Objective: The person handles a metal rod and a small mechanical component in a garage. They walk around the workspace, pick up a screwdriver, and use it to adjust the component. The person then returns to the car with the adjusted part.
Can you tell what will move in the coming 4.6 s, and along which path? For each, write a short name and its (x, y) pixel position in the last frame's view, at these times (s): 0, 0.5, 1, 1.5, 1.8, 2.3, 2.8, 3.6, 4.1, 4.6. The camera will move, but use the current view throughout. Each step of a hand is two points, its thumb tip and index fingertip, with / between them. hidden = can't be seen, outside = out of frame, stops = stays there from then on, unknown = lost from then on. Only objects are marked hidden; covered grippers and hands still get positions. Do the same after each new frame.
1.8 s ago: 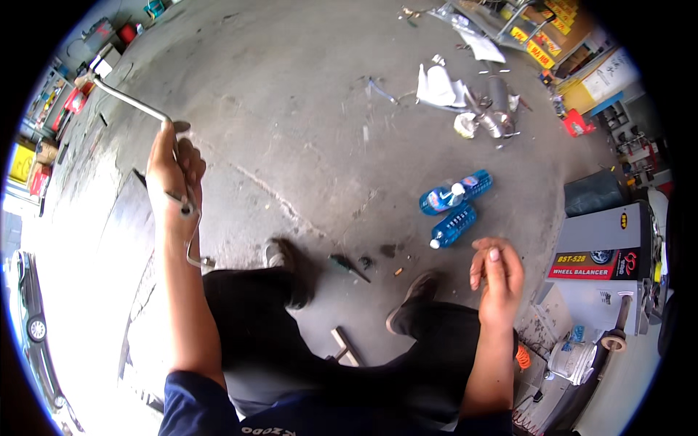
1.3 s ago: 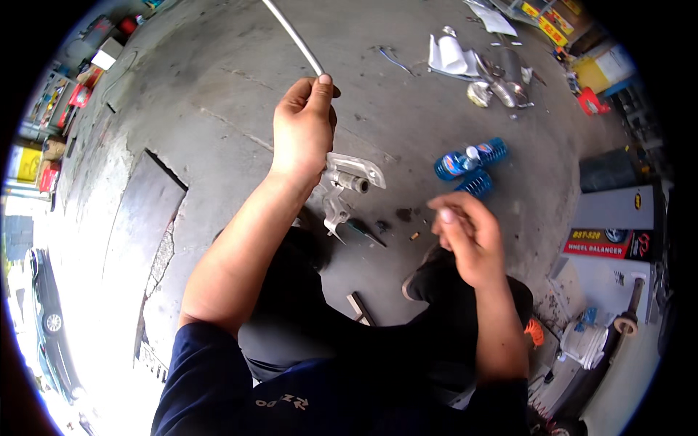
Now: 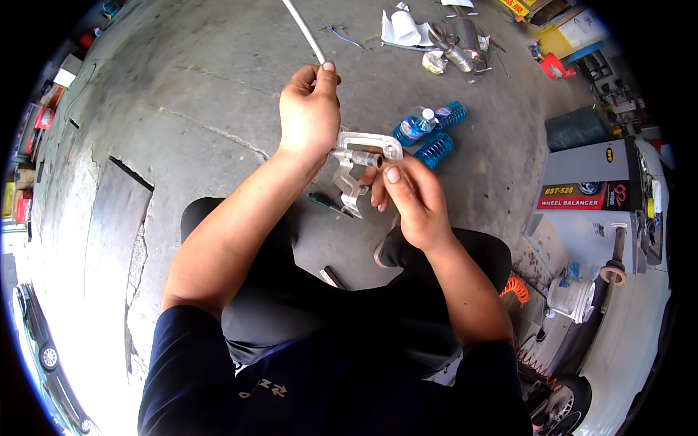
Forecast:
bent metal pipe with hose and bracket: (305, 33) (260, 1) (225, 24) (213, 33) (208, 35) (244, 4) (243, 10) (267, 6) outside outside
left hand: (330, 66)/(340, 85) (320, 68)/(320, 91) (305, 54)/(310, 63) (287, 50)/(294, 59) (298, 55)/(302, 65) (325, 65)/(330, 75) (325, 68)/(328, 77) (148, 7)/outside outside outside
right hand: (388, 168)/(368, 170) (367, 168)/(356, 175) (417, 156)/(388, 157) (414, 150)/(398, 153) (409, 152)/(401, 157) (427, 151)/(416, 157) (427, 149)/(418, 148) (414, 155)/(410, 162) (401, 173)/(397, 181) (399, 180)/(391, 190)

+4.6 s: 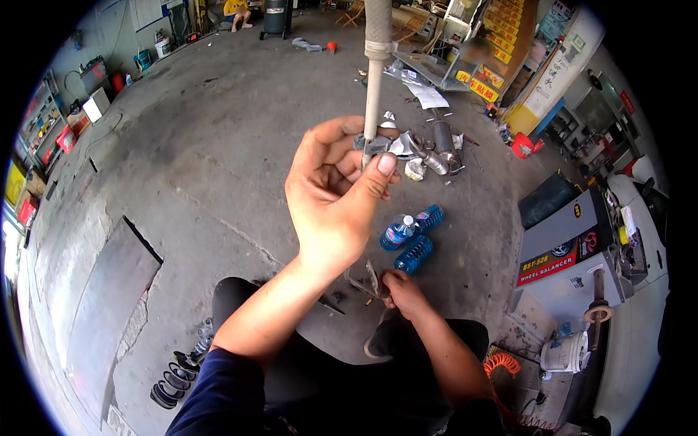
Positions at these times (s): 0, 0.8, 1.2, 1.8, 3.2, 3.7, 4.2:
bent metal pipe with hose and bracket: (371, 133) (316, 117) (280, 114) (280, 119) (290, 140) (299, 134) (307, 133)
left hand: (391, 156)/(362, 119) (298, 145)/(300, 104) (252, 139)/(267, 109) (268, 144)/(270, 106) (262, 167)/(278, 120) (266, 165)/(278, 125) (322, 141)/(279, 124)
right hand: (384, 276)/(377, 284) (394, 267)/(388, 272) (392, 271)/(386, 274) (387, 274)/(381, 279) (383, 275)/(374, 278) stops

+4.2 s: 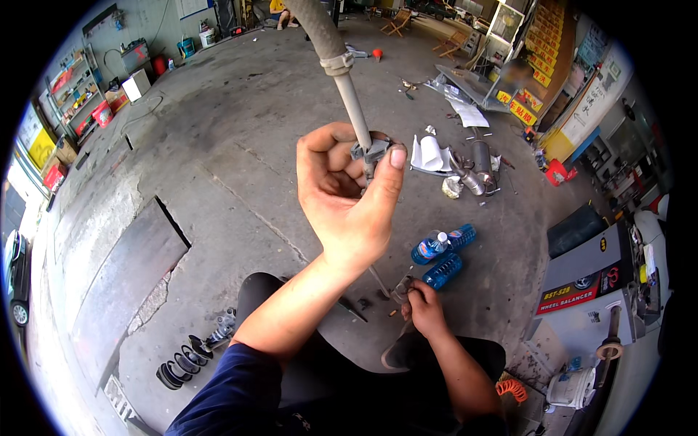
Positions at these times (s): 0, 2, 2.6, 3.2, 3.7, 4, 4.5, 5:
bent metal pipe with hose and bracket: (364, 140) (442, 258) (457, 233) (453, 251) (458, 245) (441, 251) stops
left hand: (395, 151)/(353, 128) (418, 266)/(415, 262) (348, 159)/(347, 157) (375, 178)/(389, 187) (356, 161)/(372, 158) (374, 166)/(397, 167) (366, 168)/(405, 174) (370, 175)/(408, 187)
right hand: (410, 289)/(403, 291) (473, 251)/(459, 243) (537, 271)/(526, 270) (475, 263)/(463, 237) (511, 260)/(488, 252) (500, 265)/(484, 263) (500, 268)/(486, 264) (503, 270)/(490, 267)

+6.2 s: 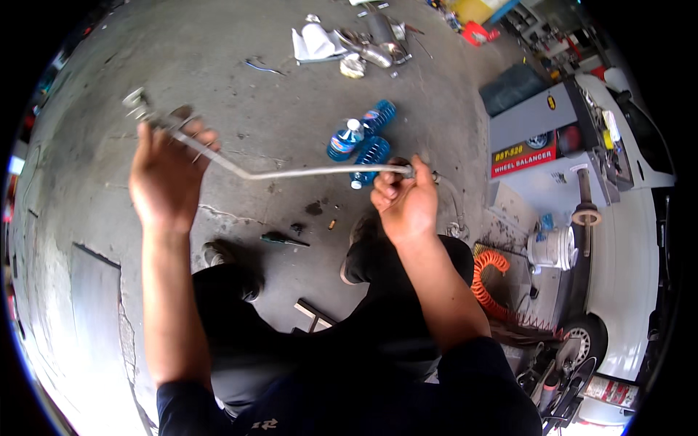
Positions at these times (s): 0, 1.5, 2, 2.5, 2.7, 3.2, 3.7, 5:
bent metal pipe with hose and bracket: (349, 169) (548, 263) (584, 205) (600, 167) (597, 86) (573, 21) (557, 2) (560, 13)
right hand: (417, 155)/(396, 167) (555, 250)/(539, 262) (627, 238)/(619, 233) (609, 175)/(604, 176) (611, 102)/(605, 100) (588, 53)/(585, 47) (562, 26)/(556, 19) (561, 47)/(559, 47)

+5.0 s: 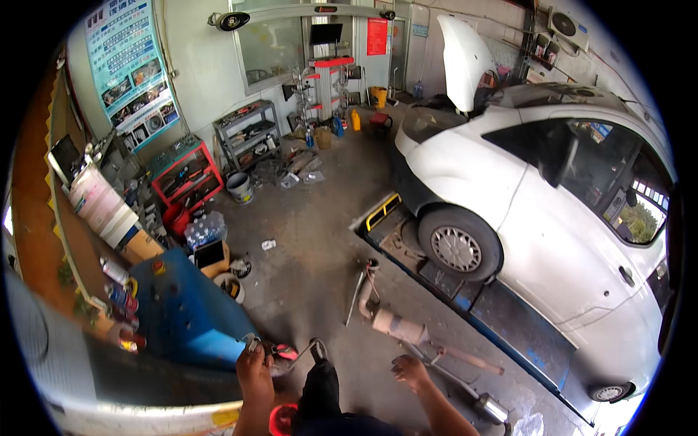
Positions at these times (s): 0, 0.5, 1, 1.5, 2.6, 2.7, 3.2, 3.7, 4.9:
bent metal pipe with hose and bracket: (300, 355) (266, 193) (293, 117) (314, 96) (325, 70) (324, 68) (325, 64) (333, 63) (312, 81)
small black plastic connector: hidden hidden hidden hidden (331, 49) (331, 49) (331, 56) (329, 55) (308, 67)
left hand: (258, 348)/(261, 345) (268, 192)/(268, 196) (296, 116)/(295, 120) (318, 95)/(316, 99) (328, 70)/(325, 70) (328, 67)/(325, 68) (327, 63)/(325, 65) (334, 61)/(330, 65) (312, 78)/(307, 84)
right hand: (397, 359)/(393, 363) (413, 330)/(414, 335) (387, 213)/(390, 212) (376, 158)/(378, 164) (342, 60)/(342, 61) (339, 57)/(338, 56) (332, 60)/(329, 58) (330, 61)/(326, 61) (305, 77)/(305, 74)

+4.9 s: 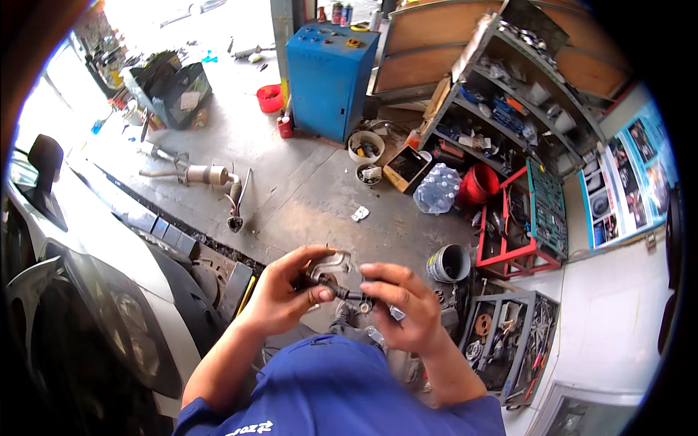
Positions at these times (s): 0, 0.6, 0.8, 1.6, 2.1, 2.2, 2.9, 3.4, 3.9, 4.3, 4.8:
bent metal pipe with hose and bracket: (327, 279) (248, 133) (230, 114) (253, 39) (230, 30) (225, 29) (208, 19) (214, 7) outside outside outside
small black plastic connector: (361, 299) (252, 112) (237, 98) (265, 22) (239, 18) (232, 17) (211, 10) outside outside outside outside
left hand: (334, 297)/(332, 254) (256, 140)/(258, 117) (236, 117)/(239, 98) (260, 41)/(257, 31) (237, 29)/(232, 25) (231, 29)/(226, 25) (211, 19)/(209, 15) (216, 8)/(215, 5) outside outside outside
right hand: (377, 304)/(367, 290) (275, 137)/(261, 118) (252, 119)/(252, 92) (273, 38)/(270, 29) (247, 27)/(243, 22) (239, 25)/(235, 20) (217, 16)/(215, 13) outside outside outside outside

